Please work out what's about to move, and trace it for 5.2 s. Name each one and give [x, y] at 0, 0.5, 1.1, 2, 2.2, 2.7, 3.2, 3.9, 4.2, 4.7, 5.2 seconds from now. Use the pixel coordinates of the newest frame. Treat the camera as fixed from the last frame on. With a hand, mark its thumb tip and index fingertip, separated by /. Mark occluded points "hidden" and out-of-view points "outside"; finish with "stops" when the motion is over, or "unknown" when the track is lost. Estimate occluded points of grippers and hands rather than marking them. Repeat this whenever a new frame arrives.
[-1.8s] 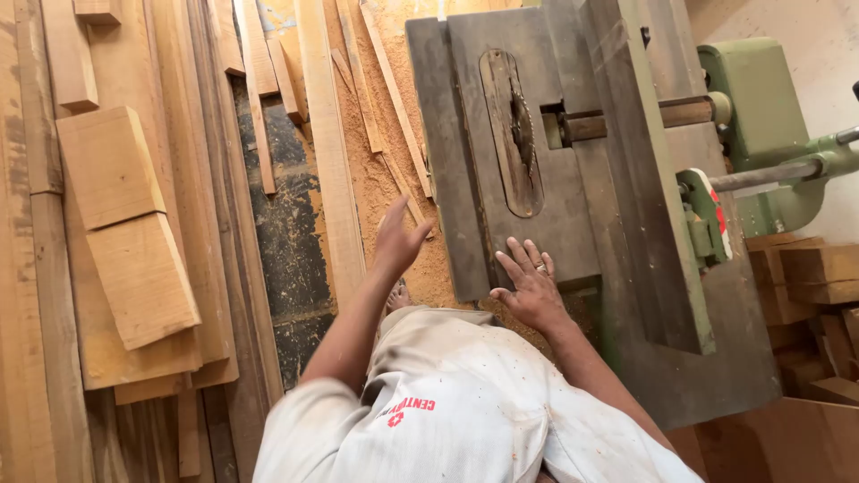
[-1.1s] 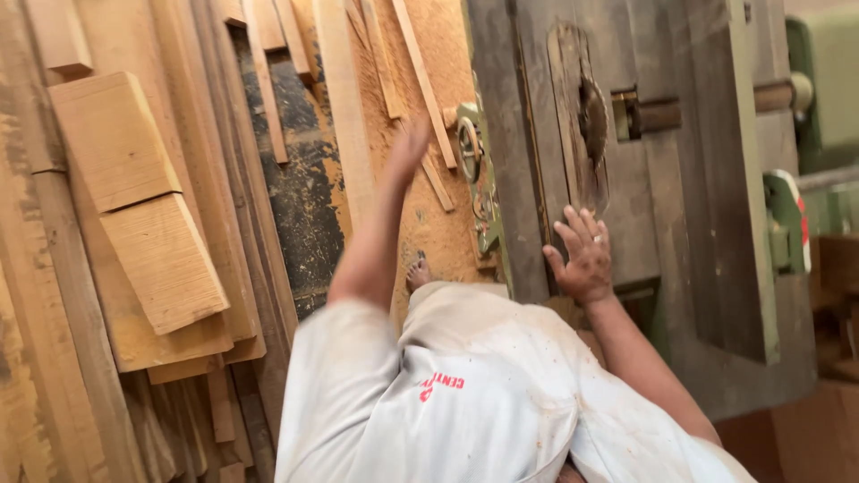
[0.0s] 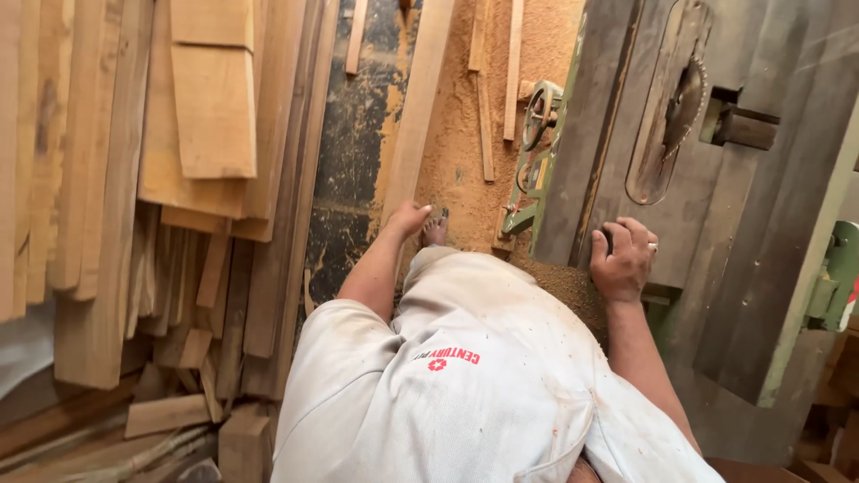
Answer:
thick wooden plank with a tapered end: hidden hidden hidden [552, 109] [523, 146] [562, 257] [553, 261] [520, 257] [518, 262] [515, 278] [522, 286]
left hand: [431, 209]/[422, 215] [373, 131]/[404, 148] [493, 117]/[493, 133] [544, 176]/[497, 144] [512, 222]/[494, 199] [528, 374]/[529, 350] [530, 366]/[513, 323] [493, 341]/[493, 306] [472, 322]/[492, 324] [474, 323]/[487, 318] [479, 327]/[487, 326]
right hand: [597, 233]/[607, 226] [591, 247]/[604, 234] [592, 249]/[602, 239] [563, 272]/[573, 260] [529, 286]/[547, 261] [530, 359]/[524, 337] [535, 365]/[535, 336] [498, 373]/[522, 336] [498, 375]/[523, 338] [504, 369]/[532, 332] [511, 327]/[545, 295]

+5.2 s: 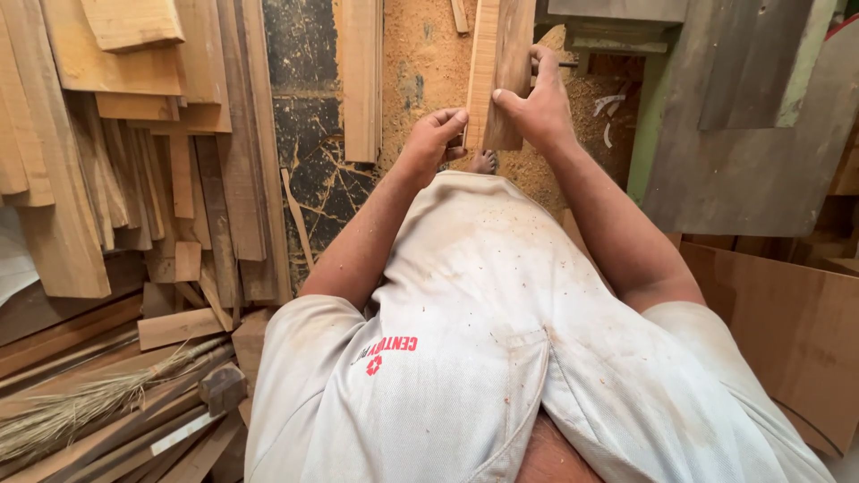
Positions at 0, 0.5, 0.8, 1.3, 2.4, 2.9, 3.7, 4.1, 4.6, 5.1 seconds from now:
thick wooden plank with a tapered end: [505, 40] [504, 33] [506, 6] outside outside outside [508, 1] [509, 19] [515, 12] [514, 13]
left hand: [462, 112]/[472, 115] [468, 145]/[473, 144] [482, 140]/[476, 140] [530, 138]/[521, 107] [487, 97]/[499, 77] [469, 115]/[479, 117] [470, 141]/[461, 104] [466, 139]/[458, 106] [466, 137]/[463, 119] [471, 141]/[468, 120]
right hand: [497, 94]/[533, 47] [508, 25]/[530, 13] [514, 15]/[530, 11] [562, 39]/[543, 25] [561, 57]/outside [487, 128]/[528, 87] [491, 134]/[521, 109] [487, 139]/[515, 114] [491, 156]/[503, 144] [495, 158]/[504, 148]

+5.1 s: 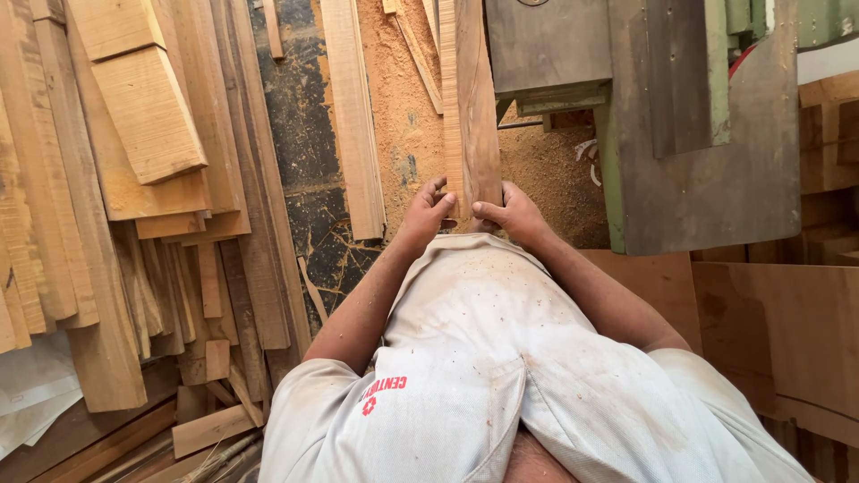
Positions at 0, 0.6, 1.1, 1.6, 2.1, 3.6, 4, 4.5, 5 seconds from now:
thick wooden plank with a tapered end: [467, 87] [468, 84] [473, 85] [464, 80] [381, 31] [375, 92] [431, 87] [413, 184] [426, 261]
left hand: [452, 195]/[448, 178] [457, 191]/[452, 174] [460, 196]/[454, 179] [480, 172]/[437, 142] [387, 200]/[358, 181] [364, 191]/[339, 195] [436, 177]/[396, 164] [411, 315]/[396, 316] [407, 428]/[380, 417]
right hand: [474, 206]/[482, 196] [478, 199]/[482, 191] [480, 203]/[485, 194] [490, 238]/[498, 217] [565, 257]/[561, 238] [738, 147]/[753, 144] [821, 232]/[824, 232] [427, 238]/[434, 223] [415, 302]/[411, 291]

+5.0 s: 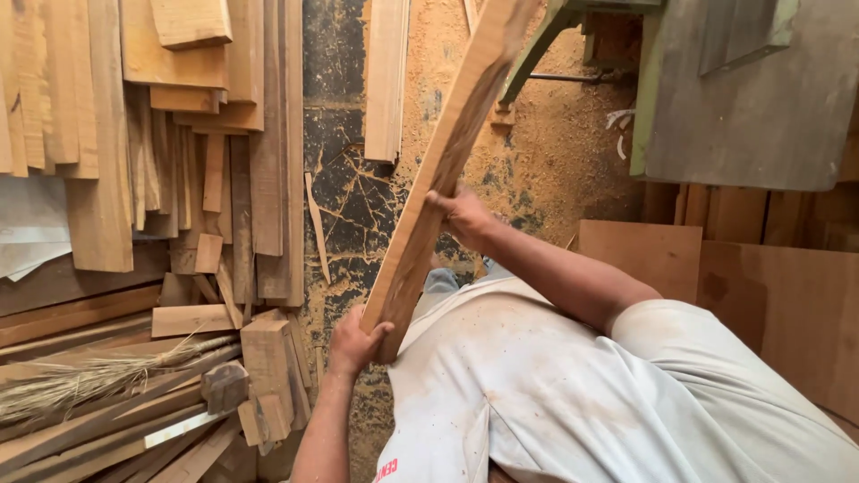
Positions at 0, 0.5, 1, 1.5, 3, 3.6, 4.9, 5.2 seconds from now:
thick wooden plank with a tapered end: [446, 161] [482, 168] [484, 136] [482, 78] [486, 59] [483, 45] outside outside
left hand: [394, 323]/[369, 315] [429, 291]/[402, 277] [436, 247]/[417, 219] [424, 194]/[415, 162] [422, 166]/[414, 140] [420, 147]/[412, 123] [441, 85]/[432, 64] [446, 79]/[434, 58]
right hand: [427, 191]/[425, 187] [489, 152]/[487, 149] [452, 194]/[499, 165] [442, 155]/[498, 129] [446, 126]/[504, 107] [443, 108]/[502, 89] [465, 40]/[521, 19] [461, 31]/[519, 3]

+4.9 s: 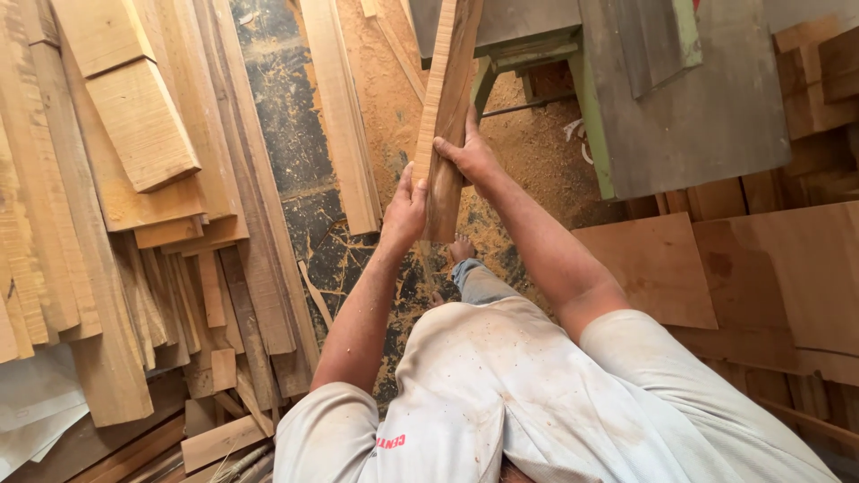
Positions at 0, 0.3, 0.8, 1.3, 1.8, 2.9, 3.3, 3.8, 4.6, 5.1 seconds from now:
thick wooden plank with a tapered end: [450, 78] [442, 71] [462, 171] [496, 122] [485, 63] [468, 22] [464, 7] outside [453, 135] [430, 128]
left hand: [423, 181]/[408, 162] [426, 174]/[408, 156] [447, 308]/[419, 273] [468, 241]/[445, 210] [455, 161]/[437, 139] [443, 96]/[427, 79] [441, 77]/[418, 58] [442, 55]/[396, 42] [421, 194]/[398, 184] [362, 186]/[351, 164]
right hand: [434, 138]/[477, 103] [429, 134]/[472, 92] [447, 262]/[465, 240] [478, 187]/[498, 173] [463, 167]/[498, 143] [452, 98]/[491, 73] [448, 76]/[491, 56] [446, 51]/[492, 31] [444, 201]/[454, 180] [446, 224]/[445, 214]

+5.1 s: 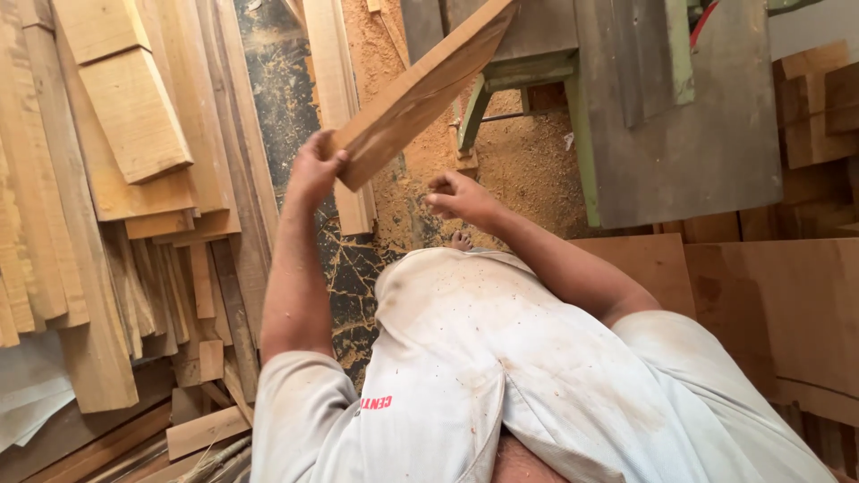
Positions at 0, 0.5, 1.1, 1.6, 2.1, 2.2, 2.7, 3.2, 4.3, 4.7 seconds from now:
thick wooden plank with a tapered end: [419, 94] outside outside outside outside outside outside outside outside outside
left hand: [344, 152]/[334, 128] outside outside outside outside outside outside outside outside outside
right hand: [428, 195]/[430, 186] [472, 154]/[477, 155] [484, 125]/[490, 124] [540, 8]/[547, 2] outside outside outside outside outside outside

